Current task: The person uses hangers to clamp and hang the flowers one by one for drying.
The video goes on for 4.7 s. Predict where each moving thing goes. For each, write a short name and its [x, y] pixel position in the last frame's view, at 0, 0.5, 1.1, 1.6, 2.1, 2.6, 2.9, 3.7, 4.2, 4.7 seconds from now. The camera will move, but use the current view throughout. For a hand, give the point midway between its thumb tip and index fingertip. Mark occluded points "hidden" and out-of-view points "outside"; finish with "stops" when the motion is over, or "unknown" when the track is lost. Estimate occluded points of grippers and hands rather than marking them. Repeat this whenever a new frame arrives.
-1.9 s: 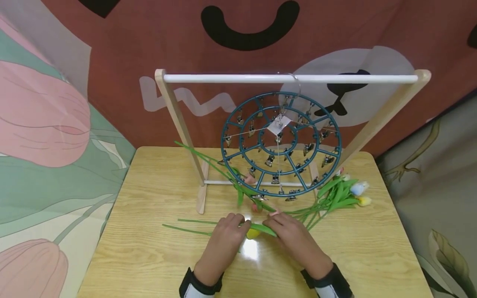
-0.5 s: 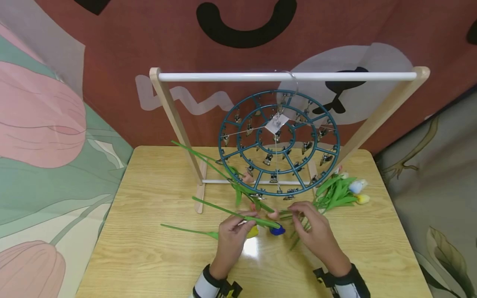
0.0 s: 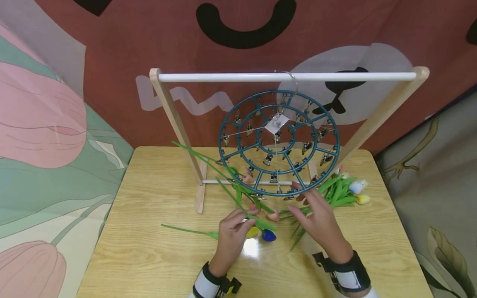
dark blue tulip: [246, 212] [248, 209] [250, 205] [250, 201] [253, 199] [254, 198] [253, 197] [251, 192] stops
left hand: [260, 219] [262, 218] [264, 213] [267, 212] [269, 213] [270, 213] [269, 214] [264, 210] [239, 222] [203, 231]
right hand: [292, 197] [288, 200] [282, 209] [277, 210] [274, 206] [274, 206] [274, 205] [309, 205] [323, 202] [333, 201]

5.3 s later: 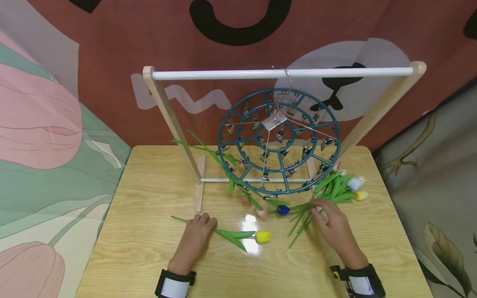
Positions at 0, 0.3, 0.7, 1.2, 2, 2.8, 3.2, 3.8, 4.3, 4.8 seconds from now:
yellow tulip: [225, 233] [235, 230] [250, 229] [255, 227] [252, 211] [257, 209] [263, 207] [268, 203] stops
left hand: [214, 230] [225, 229] [242, 228] [253, 228] [270, 220] [272, 218] [275, 217] [280, 213] [279, 207] [279, 208]
right hand: [315, 206] [305, 210] [283, 226] [277, 233] [275, 224] [305, 209] [305, 187] [298, 197] [290, 205] [284, 205]

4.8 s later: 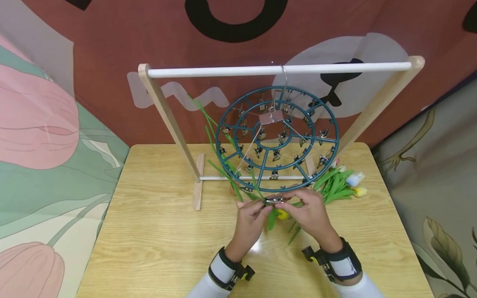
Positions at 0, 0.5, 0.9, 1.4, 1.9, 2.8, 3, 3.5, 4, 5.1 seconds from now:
yellow tulip: [262, 199] [261, 199] [246, 195] [238, 192] [232, 188] [229, 185] [231, 187] [239, 192] stops
light blue tulip: [324, 193] [324, 193] [324, 193] [324, 193] [324, 193] [320, 196] [318, 199] [314, 202] [303, 206] [264, 208]
left hand: [276, 205] [274, 205] [262, 202] [249, 198] [241, 195] [237, 191] [238, 192] [241, 201] [261, 216] [258, 201]
right hand: [280, 203] [281, 202] [295, 203] [320, 200] [337, 196] [327, 203] [326, 202] [321, 199] [308, 204] [289, 211]

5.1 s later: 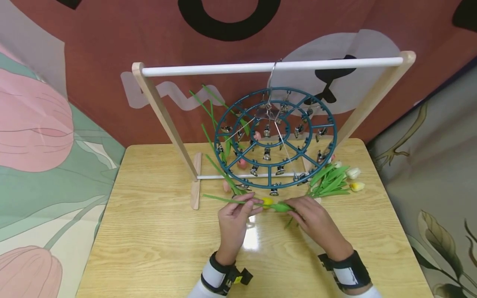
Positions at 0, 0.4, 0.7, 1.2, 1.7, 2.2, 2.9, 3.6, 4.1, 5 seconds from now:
light blue tulip: [261, 205] [259, 203] [257, 200] [256, 197] [255, 196] [255, 195] [254, 195] [253, 194] [250, 194] [257, 193]
left hand: [256, 199] [267, 204] [275, 207] [270, 207] [266, 204] [265, 202] [265, 201] [262, 199] [258, 199] [277, 223]
right hand: [286, 208] [285, 210] [282, 211] [282, 198] [273, 189] [276, 196] [273, 198] [279, 201] [333, 192] [330, 190]

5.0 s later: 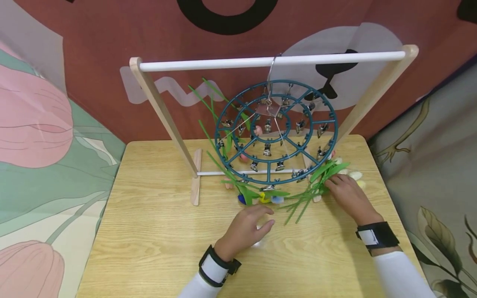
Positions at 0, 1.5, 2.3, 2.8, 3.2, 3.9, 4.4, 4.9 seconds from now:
white tulip: [322, 189] [280, 210] [262, 206] [253, 202] [253, 199] [259, 195] [262, 193] [260, 191]
left hand: [276, 219] [273, 210] [258, 204] [275, 207] [273, 208] [275, 204] stops
right hand: [330, 187] [296, 211] [296, 215] [285, 213] [302, 191] [295, 187] [287, 194] [282, 197]

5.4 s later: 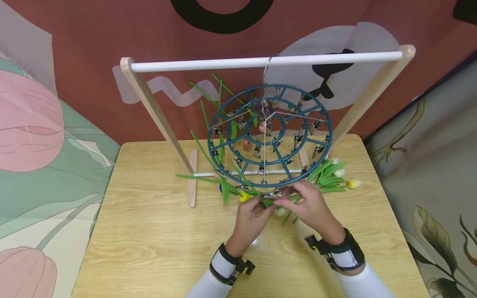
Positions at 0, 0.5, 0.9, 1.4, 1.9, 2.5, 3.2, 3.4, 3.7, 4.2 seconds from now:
white tulip: [259, 195] [256, 196] [247, 198] [234, 196] [220, 191] [213, 187] [216, 185] [216, 186] [214, 183] [222, 184]
left hand: [276, 203] [272, 207] [265, 207] [252, 202] [236, 195] [226, 190] [225, 189] [225, 189] [219, 188] [242, 215]
right hand: [282, 196] [327, 149] [320, 160] [307, 175] [293, 184] [301, 191] [338, 185] [330, 188] [321, 194] [319, 196]

